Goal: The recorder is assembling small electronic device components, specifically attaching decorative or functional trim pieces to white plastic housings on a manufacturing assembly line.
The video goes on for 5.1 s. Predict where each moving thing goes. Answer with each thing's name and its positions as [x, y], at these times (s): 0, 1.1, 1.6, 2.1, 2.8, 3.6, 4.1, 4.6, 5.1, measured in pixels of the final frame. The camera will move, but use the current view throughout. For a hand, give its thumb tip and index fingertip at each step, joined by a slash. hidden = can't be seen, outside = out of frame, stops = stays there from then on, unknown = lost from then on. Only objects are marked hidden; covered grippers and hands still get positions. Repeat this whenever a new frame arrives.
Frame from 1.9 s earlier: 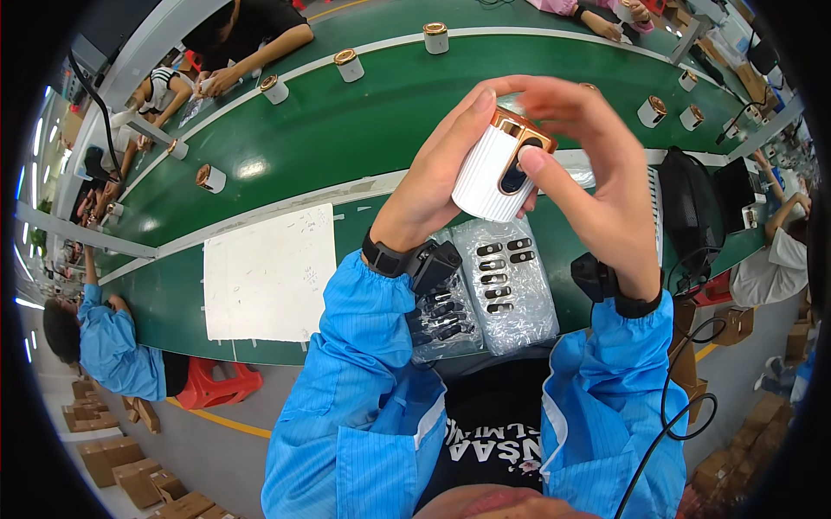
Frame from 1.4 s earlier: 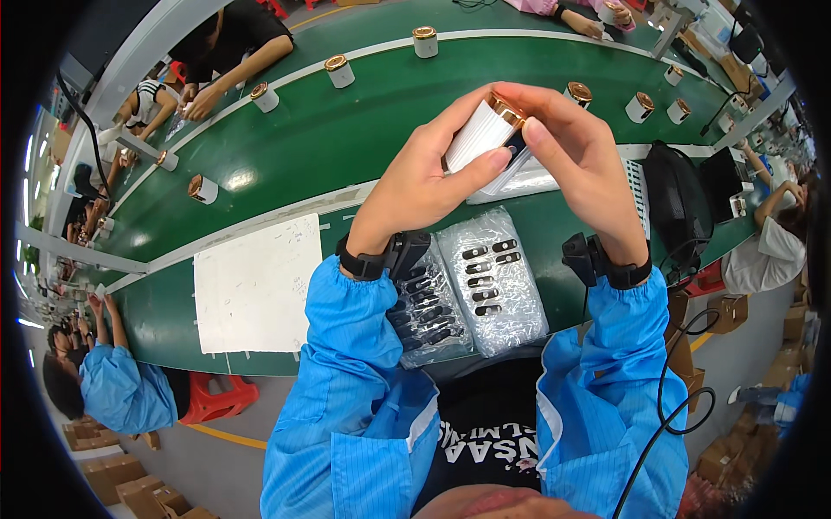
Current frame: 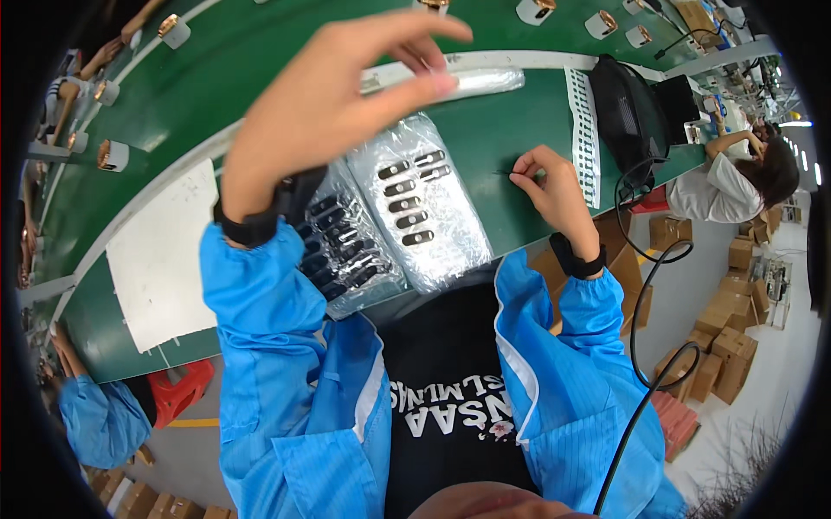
black oval trim piece: [517, 174] outside outside outside outside hidden hidden hidden hidden
left hand: [450, 81]/[460, 29] [352, 10]/outside outside outside [339, 10]/outside outside outside outside [142, 76]/[140, 76]
right hand: [521, 176]/[523, 165] [387, 17]/outside outside [387, 4]/outside outside unknown

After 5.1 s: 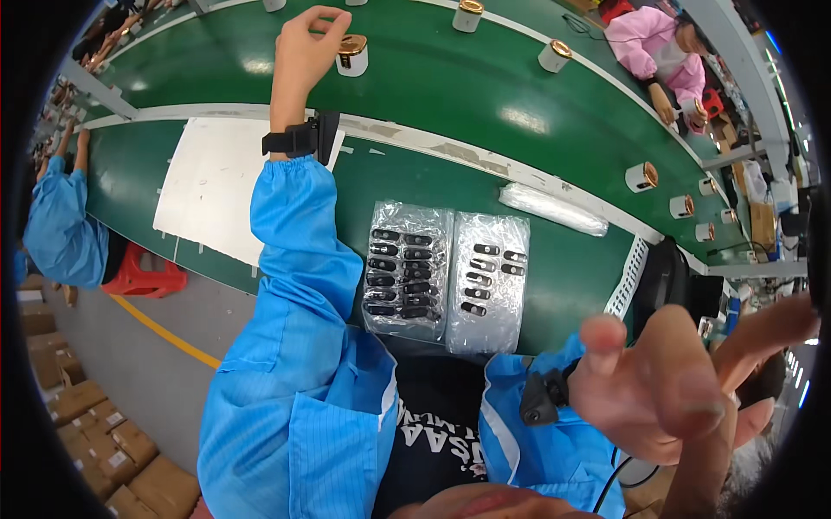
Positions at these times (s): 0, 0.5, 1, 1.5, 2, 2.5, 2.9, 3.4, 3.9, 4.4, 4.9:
white housing with gold rim: [352, 54] [352, 54] [364, 59] [375, 63] [384, 68] [401, 73] [413, 75] [523, 112] [553, 149] [499, 100] [517, 116]
black oval trim piece: [512, 270] [512, 270] [512, 270] [512, 270] [512, 270] [512, 270] [512, 270] [514, 272] [593, 206] [597, 135] [613, 149]
left hand: [359, 13]/[353, 10] [369, 24]/[363, 23] [384, 68]/[368, 29] [397, 72]/[379, 38] [405, 58]/[392, 43] [423, 74]/[415, 58] [438, 28]/[441, 34] [546, 44]/[568, 75] [583, 88]/[605, 134] [519, 18]/[588, 81] [538, 38]/[586, 87]
right hand: [766, 425]/[792, 267] [706, 176]/[667, 101] [735, 252]/[721, 194] [735, 304]/[730, 277] [737, 314]/[730, 302] [732, 294]/[717, 299] [547, 244]/[552, 242] [522, 280]/[528, 269] [580, 233]/[592, 225] [590, 149]/[597, 122] [617, 146]/[628, 119]

